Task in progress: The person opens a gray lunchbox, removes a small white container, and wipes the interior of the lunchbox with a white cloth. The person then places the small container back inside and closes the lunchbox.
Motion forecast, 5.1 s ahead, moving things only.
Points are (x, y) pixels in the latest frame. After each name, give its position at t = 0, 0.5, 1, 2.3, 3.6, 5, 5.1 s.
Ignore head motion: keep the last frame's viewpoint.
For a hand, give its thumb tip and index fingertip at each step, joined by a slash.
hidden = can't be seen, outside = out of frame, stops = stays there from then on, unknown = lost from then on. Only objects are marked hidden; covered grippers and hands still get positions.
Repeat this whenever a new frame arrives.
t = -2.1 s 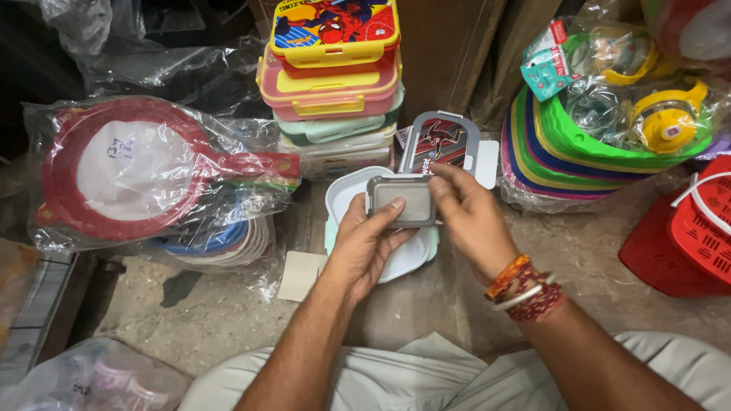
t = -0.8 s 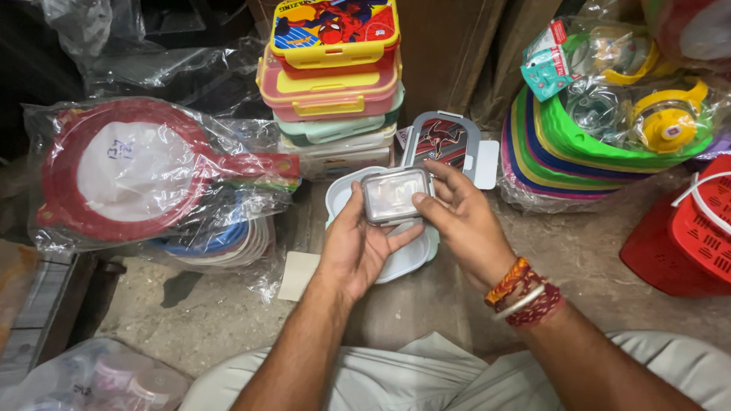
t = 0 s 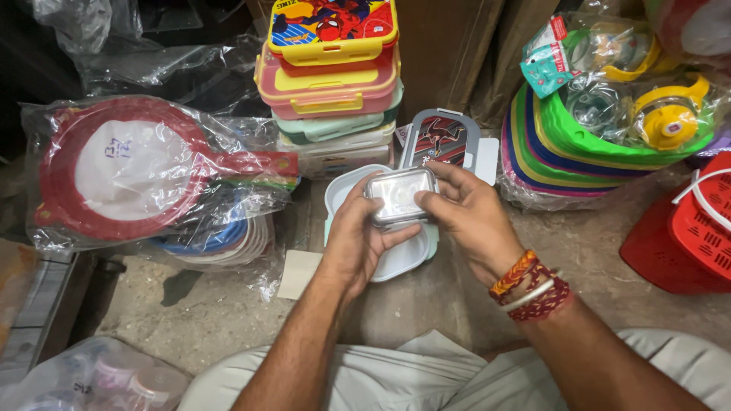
small white clip lid with sticker: (401, 195) (398, 192) (395, 179) (399, 198) (405, 199) (394, 190) (395, 190)
left hand: (376, 202)/(388, 173) (373, 206)/(382, 167) (370, 191)/(375, 164) (371, 196)/(381, 191) (385, 205)/(395, 205) (355, 180)/(394, 172) (355, 183)/(389, 175)
right hand: (420, 196)/(422, 165) (422, 196)/(421, 167) (425, 203)/(423, 167) (434, 190)/(421, 188) (432, 193)/(418, 197) (394, 237)/(409, 179) (393, 234)/(409, 180)

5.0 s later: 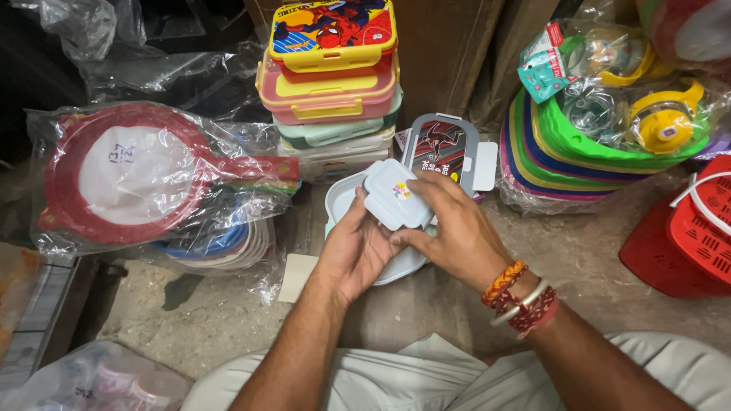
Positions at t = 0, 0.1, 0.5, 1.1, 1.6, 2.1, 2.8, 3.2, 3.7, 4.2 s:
small white clip lid with sticker: (397, 194) (398, 194) (426, 174) (450, 180) (445, 175) (452, 172) stops
left hand: (359, 184)/(397, 176) (358, 187)/(392, 179) (350, 189)/(391, 182) (346, 189)/(389, 187) (354, 194)/(385, 183) (352, 189)/(379, 172) (364, 186)/(392, 178) (357, 189)/(377, 163) (338, 177)/(391, 176) (346, 181)/(366, 162)
right hand: (397, 241)/(412, 183) (396, 237)/(412, 184) (440, 184)/(427, 183) (456, 193)/(451, 191) (448, 195)/(460, 163) (386, 237)/(392, 221) (387, 235)/(388, 218) (390, 236)/(385, 219) (410, 237)/(391, 218) (411, 217)/(403, 203)

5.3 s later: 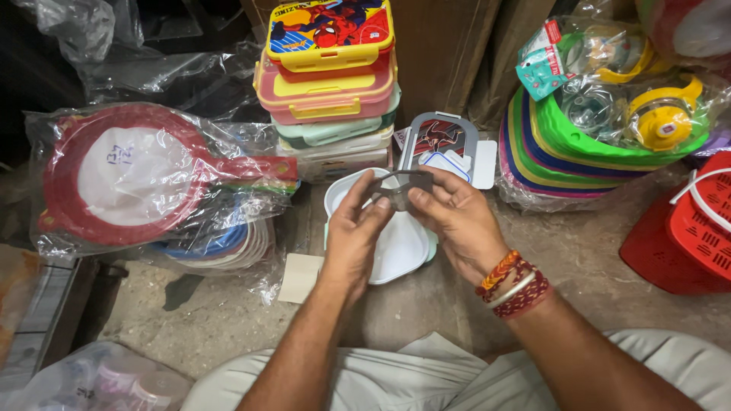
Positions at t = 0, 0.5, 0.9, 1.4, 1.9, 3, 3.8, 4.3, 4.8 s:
left hand: (388, 205)/(375, 175) (392, 209)/(378, 179) (390, 206)/(386, 182) (375, 199)/(372, 181) (370, 194)/(368, 177) (374, 196)/(383, 178) (371, 196)/(378, 180) (393, 207)/(365, 173) (368, 199)/(387, 179)

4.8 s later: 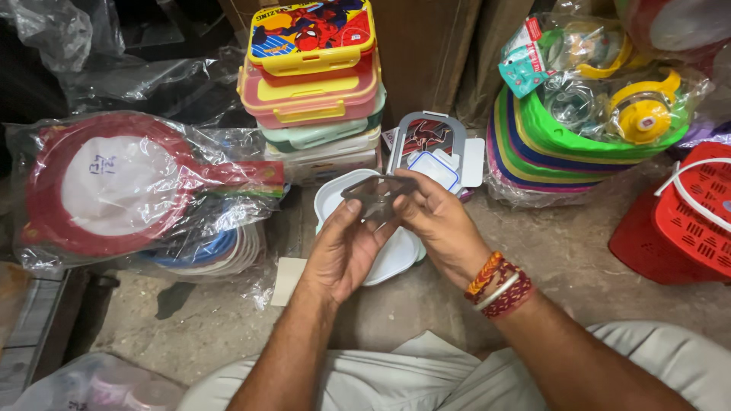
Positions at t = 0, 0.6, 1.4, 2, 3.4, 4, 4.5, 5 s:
small translucent gray container: (378, 198) (382, 193) (354, 191) (355, 191) hidden hidden hidden hidden
small white clip lid with sticker: (434, 170) (434, 170) (432, 169) (435, 175) (400, 204) (387, 207) (368, 207) (361, 212)
left hand: (356, 201)/(375, 180) (371, 201)/(356, 173) (354, 207)/(332, 178) (358, 212)/(334, 181) (377, 231)/(377, 182) (360, 197)/(373, 191) (333, 194)/(359, 192) (303, 190)/(360, 189)
right hand: (399, 197)/(389, 175) (406, 201)/(407, 180) (430, 204)/(426, 183) (441, 200)/(434, 184) (424, 179)/(426, 173) (415, 179)/(414, 171) (385, 229)/(385, 179) (382, 235)/(379, 182)

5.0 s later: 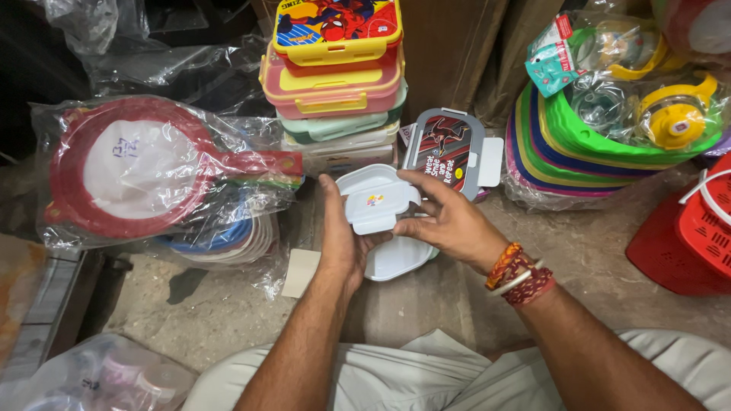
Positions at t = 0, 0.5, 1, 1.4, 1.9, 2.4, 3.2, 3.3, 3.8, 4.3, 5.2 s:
small translucent gray container: hidden (398, 197) (399, 197) (400, 197) (400, 198) (403, 201) (400, 187) (401, 188) (402, 188) (402, 186) (434, 176)
small white clip lid with sticker: (380, 204) (397, 177) (407, 186) (406, 188) (407, 189) (412, 194) (400, 173) (400, 173) (402, 174) (404, 175) (438, 166)
left hand: (321, 180)/(377, 182) (371, 189)/(380, 169) (394, 202)/(385, 171) (393, 200)/(385, 169) (395, 206)/(384, 172) (399, 207)/(390, 175) (395, 196)/(370, 165) (393, 198)/(365, 171) (395, 197)/(365, 175) (366, 191)/(357, 173) (353, 227)/(332, 219)
right hand: (399, 229)/(397, 175) (424, 193)/(413, 176) (421, 201)/(416, 184) (423, 200)/(416, 176) (418, 206)/(410, 180) (412, 216)/(410, 181) (415, 203)/(434, 159) (418, 203)/(438, 159) (418, 200)/(434, 154) (421, 198)/(423, 173) (446, 198)/(448, 184)

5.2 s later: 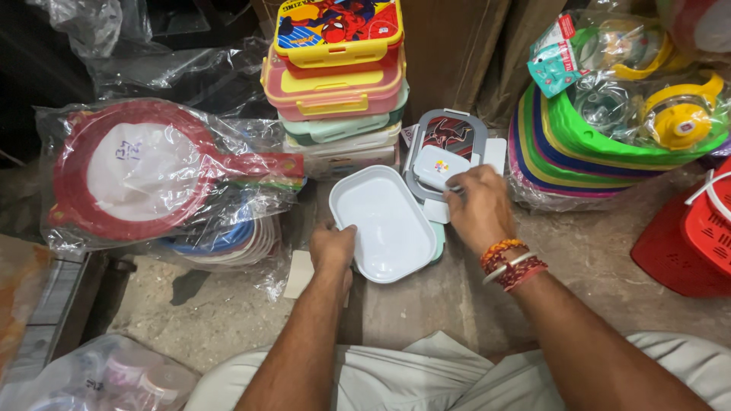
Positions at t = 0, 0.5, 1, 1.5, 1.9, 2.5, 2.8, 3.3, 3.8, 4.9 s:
small white clip lid with sticker: (441, 167) (454, 152) stops
white rectangular lunchbox tray: (383, 224) (383, 227) (397, 218) (417, 206) (400, 202) (403, 183) (437, 183) (424, 183) (399, 187) (424, 207)
left hand: (356, 228)/(335, 219) (348, 228)/(343, 217) (338, 180)/(368, 176) (352, 187)/(380, 183) (317, 177)/(359, 168) (348, 182)/(380, 179) (379, 198)/(384, 173) (376, 196)/(372, 172) (331, 182)/(347, 175) (339, 183)/(377, 182)
right hand: (449, 199)/(452, 185) (426, 211)/(433, 186) (442, 202)/(434, 172) (379, 258)/(365, 203) (395, 284)/(394, 276) (392, 268)/(388, 264) (380, 259)/(384, 252) (395, 256)/(389, 253) (450, 218)/(449, 222) (380, 292)/(384, 248)

